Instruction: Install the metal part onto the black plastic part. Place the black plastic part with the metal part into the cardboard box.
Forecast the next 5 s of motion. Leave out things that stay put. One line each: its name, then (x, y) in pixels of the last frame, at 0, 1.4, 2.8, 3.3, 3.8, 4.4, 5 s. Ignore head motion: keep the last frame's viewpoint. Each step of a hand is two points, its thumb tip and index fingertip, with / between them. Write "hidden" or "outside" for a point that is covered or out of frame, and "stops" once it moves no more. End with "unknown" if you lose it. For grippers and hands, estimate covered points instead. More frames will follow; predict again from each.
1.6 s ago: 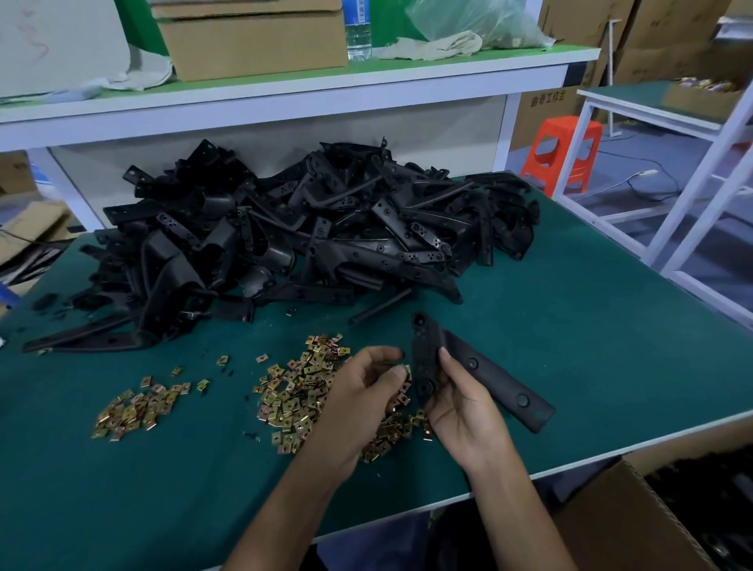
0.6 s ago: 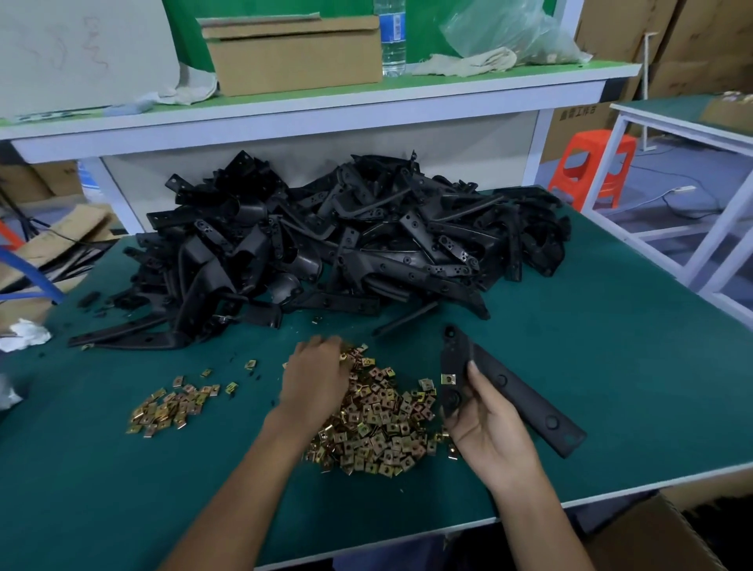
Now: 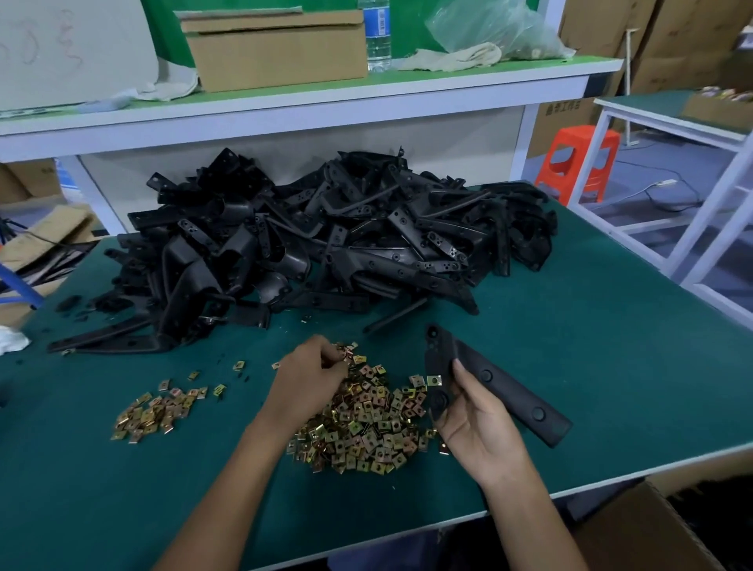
black plastic bracket: (485, 376) (467, 380) (581, 439) hidden hidden hidden hidden
black plastic bracket: (398, 314) (398, 314) (398, 314) (398, 314) (398, 314) (495, 312) (515, 373)
brass metal clip: (434, 380) (417, 404) (523, 451) hidden hidden hidden hidden
brass metal clip: (346, 360) (398, 369) (518, 408) hidden hidden hidden hidden
left hand: (343, 360)/(341, 359) (399, 376)/(403, 375) (418, 392)/(409, 385) (358, 395)/(355, 386) (323, 403)/(326, 395) (357, 387)/(363, 389) (417, 369)/(414, 368)
right hand: (446, 365)/(425, 353) (425, 377)/(404, 363) (536, 446)/(530, 444) outside (420, 323)/(406, 299) (508, 277)/(496, 302) (538, 344)/(473, 350)

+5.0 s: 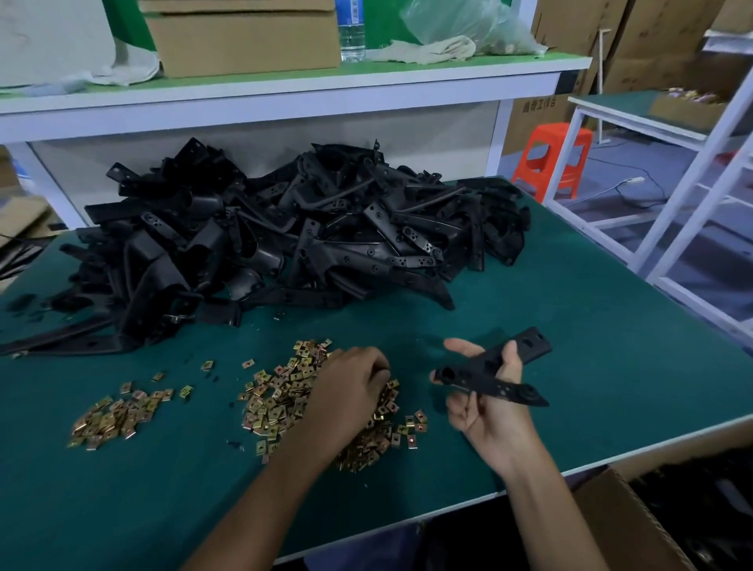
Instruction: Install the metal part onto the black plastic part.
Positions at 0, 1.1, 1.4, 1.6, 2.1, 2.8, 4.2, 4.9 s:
black plastic bracket: (485, 367) (445, 379) (440, 383) (440, 385) (482, 391) (463, 382) (445, 384) (432, 388)
brass metal clip: hidden (367, 395) (378, 395) (380, 398) (444, 374) (420, 380) (400, 396) (380, 405)
brass metal clip: hidden hidden hidden hidden hidden (354, 369) (370, 367) (373, 368)
left hand: (389, 365)/(387, 364) (362, 402)/(375, 384) (373, 400)/(373, 378) (377, 402)/(376, 376) (369, 370)/(376, 363) (359, 374)/(353, 380) (364, 370)/(369, 361) (370, 368)/(360, 351)
right hand: (507, 339)/(444, 346) (402, 376)/(406, 342) (395, 386)/(398, 342) (391, 389)/(397, 347) (441, 359)/(445, 338) (424, 367)/(424, 340) (401, 380)/(402, 345) (384, 388)/(388, 352)

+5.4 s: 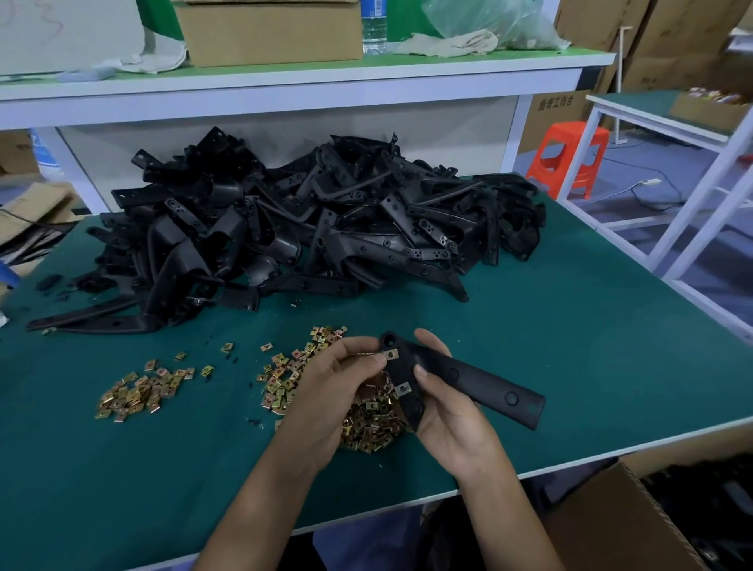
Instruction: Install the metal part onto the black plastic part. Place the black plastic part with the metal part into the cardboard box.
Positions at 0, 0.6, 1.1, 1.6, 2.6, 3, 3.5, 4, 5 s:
black plastic bracket: (453, 374) (451, 377) (746, 466) hidden hidden hidden hidden hidden hidden
black plastic bracket: (428, 274) (428, 274) (428, 274) (428, 274) (503, 286) (481, 339) (446, 370) (441, 372) (431, 375)
brass metal clip: (402, 389) (396, 397) (654, 464) hidden hidden hidden hidden hidden hidden
brass metal clip: (391, 354) (387, 361) (632, 414) hidden hidden hidden hidden hidden hidden
brass metal clip: hidden hidden hidden hidden hidden hidden hidden (389, 386) (386, 402)
right hand: (407, 368)/(407, 330) (404, 376)/(403, 337) (672, 434)/(645, 387) (577, 337)/(573, 329) (506, 329)/(525, 316) (448, 347)/(431, 332) (416, 370)/(398, 360) (413, 372)/(395, 362) (403, 380)/(392, 370)

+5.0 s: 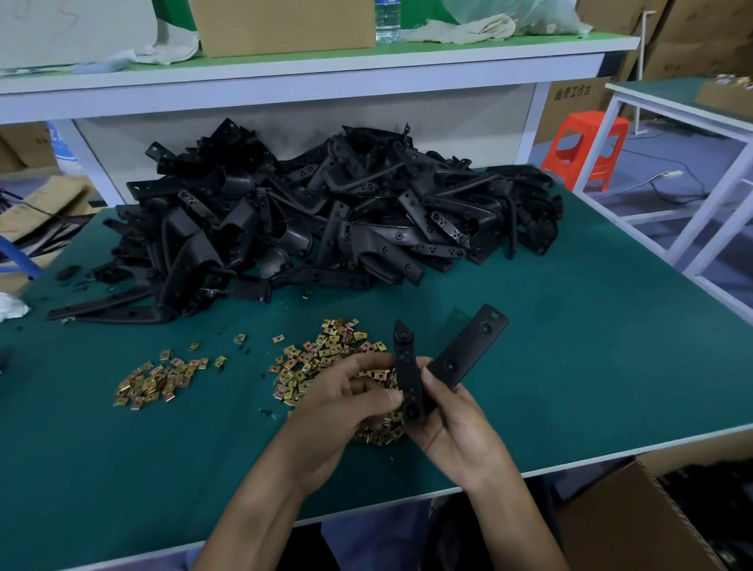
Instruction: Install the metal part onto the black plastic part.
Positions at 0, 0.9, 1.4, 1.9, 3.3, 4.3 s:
brass metal clip: hidden hidden (349, 320) (350, 324) (390, 353) (388, 361)
left hand: (403, 401)/(404, 364) (320, 324)/(323, 311) (337, 319)/(352, 310) (347, 333)/(368, 317) (387, 359)/(388, 344) (383, 363)/(379, 352)

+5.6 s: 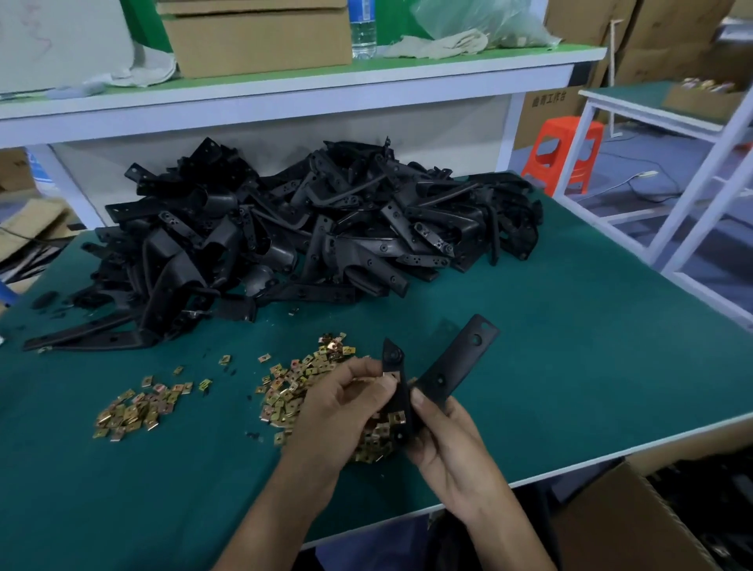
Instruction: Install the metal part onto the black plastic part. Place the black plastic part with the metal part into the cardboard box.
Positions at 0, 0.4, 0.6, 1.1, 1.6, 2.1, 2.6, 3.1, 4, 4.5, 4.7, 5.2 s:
black plastic bracket: (368, 261) (368, 261) (368, 261) (378, 260) (466, 293) (496, 400) (478, 374) (471, 388) (468, 390) (471, 389) stops
brass metal clip: hidden hidden hidden hidden hidden hidden hidden hidden hidden (414, 416) (420, 415) (440, 407)

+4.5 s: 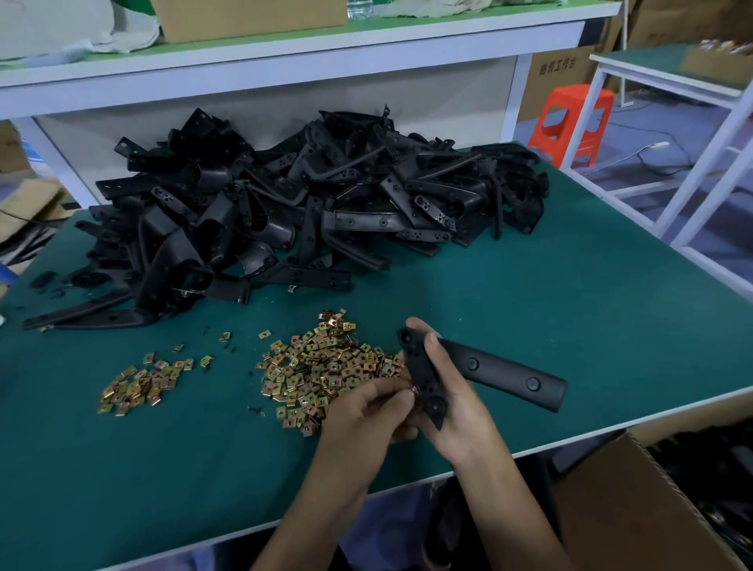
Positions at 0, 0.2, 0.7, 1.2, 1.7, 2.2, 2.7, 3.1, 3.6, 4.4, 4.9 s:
black plastic bracket: (471, 364) (469, 362) (475, 360) (481, 363) (479, 363) (476, 362) (476, 363) (470, 364) (555, 417) hidden hidden
black plastic bracket: (349, 250) (349, 250) (349, 250) (349, 250) (349, 250) (349, 250) (349, 250) (349, 250) (349, 250) (349, 250) (343, 270)
brass metal clip: (413, 391) (419, 389) (439, 382) (445, 382) (443, 384) (439, 386) (434, 388) (422, 390) (519, 448) hidden hidden
brass metal clip: hidden hidden hidden hidden hidden (382, 348) (410, 355) (407, 352) (494, 409) hidden hidden
left hand: (405, 398)/(416, 391) (411, 392)/(419, 385) (430, 380)/(425, 375) (343, 336)/(343, 329) (341, 328)/(352, 318) (372, 356)/(380, 341) (405, 364)/(407, 351) (405, 357)/(400, 342) unknown
right hand: (423, 338)/(401, 323) (422, 339)/(403, 323) (434, 335)/(415, 329) (440, 329)/(426, 321) (436, 328)/(422, 323) (434, 331)/(421, 323) (433, 332)/(420, 324) (421, 338)/(414, 328) (512, 404)/(493, 373) (379, 264)/(392, 247) (396, 278)/(402, 279)

